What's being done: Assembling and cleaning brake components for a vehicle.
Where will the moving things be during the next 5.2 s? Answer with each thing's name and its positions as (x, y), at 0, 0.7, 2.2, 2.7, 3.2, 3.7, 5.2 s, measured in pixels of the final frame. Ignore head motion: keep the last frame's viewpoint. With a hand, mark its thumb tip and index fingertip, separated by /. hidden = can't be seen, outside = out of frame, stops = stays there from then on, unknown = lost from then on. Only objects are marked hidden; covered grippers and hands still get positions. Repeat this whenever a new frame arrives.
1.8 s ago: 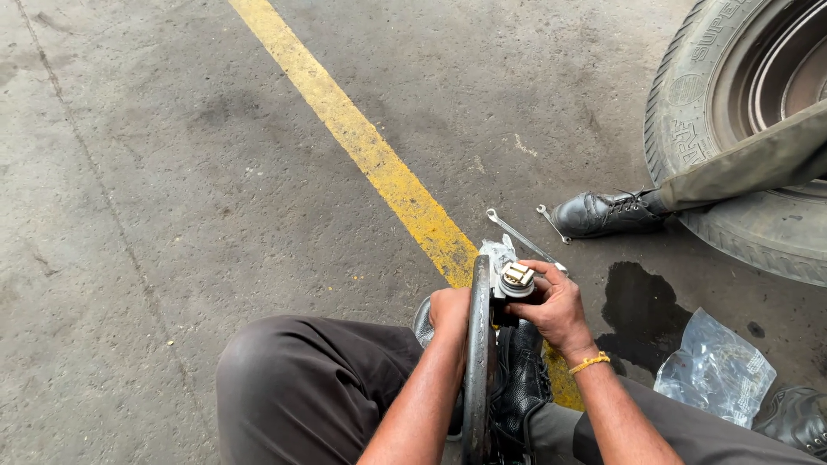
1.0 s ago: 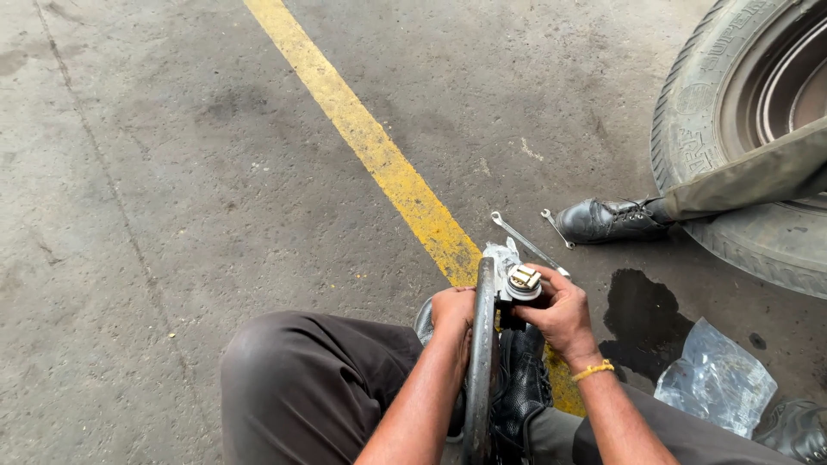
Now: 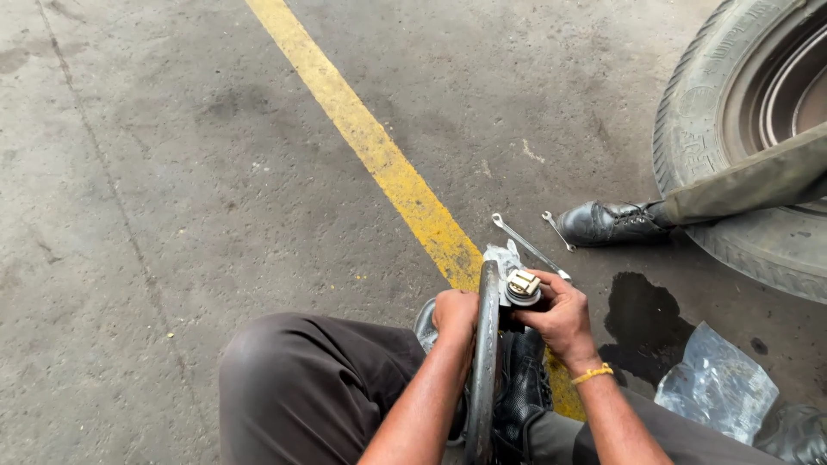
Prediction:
round metal brake backing plate: (485, 363) (484, 365) (477, 359) (478, 363) (484, 364) (483, 363) (459, 289)
brake wheel cylinder: (522, 289) (524, 291) (521, 291) (520, 294) (522, 293) (520, 293) (498, 314)
left hand: (479, 298)/(477, 305) (488, 298)/(485, 301) (482, 301)/(475, 308) (487, 298)/(486, 297) (490, 297)/(486, 299) (484, 303)/(479, 305) (690, 373)/(675, 365)
right hand: (515, 315)/(523, 275) (515, 315)/(523, 275) (511, 315)/(521, 276) (509, 317)/(518, 277) (509, 317)/(518, 277) (508, 314)/(519, 275) (487, 337)/(496, 315)

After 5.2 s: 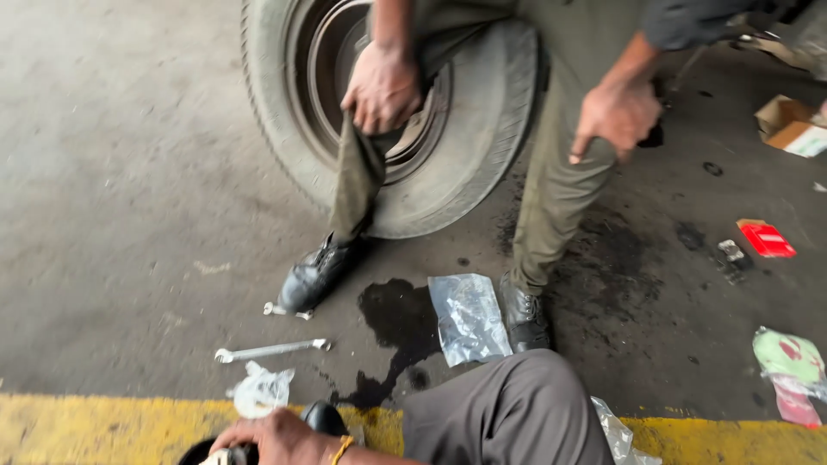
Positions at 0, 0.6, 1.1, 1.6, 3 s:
round metal brake backing plate: (200, 455) hidden hidden outside outside
brake wheel cylinder: (229, 457) hidden hidden (254, 437) (277, 442)

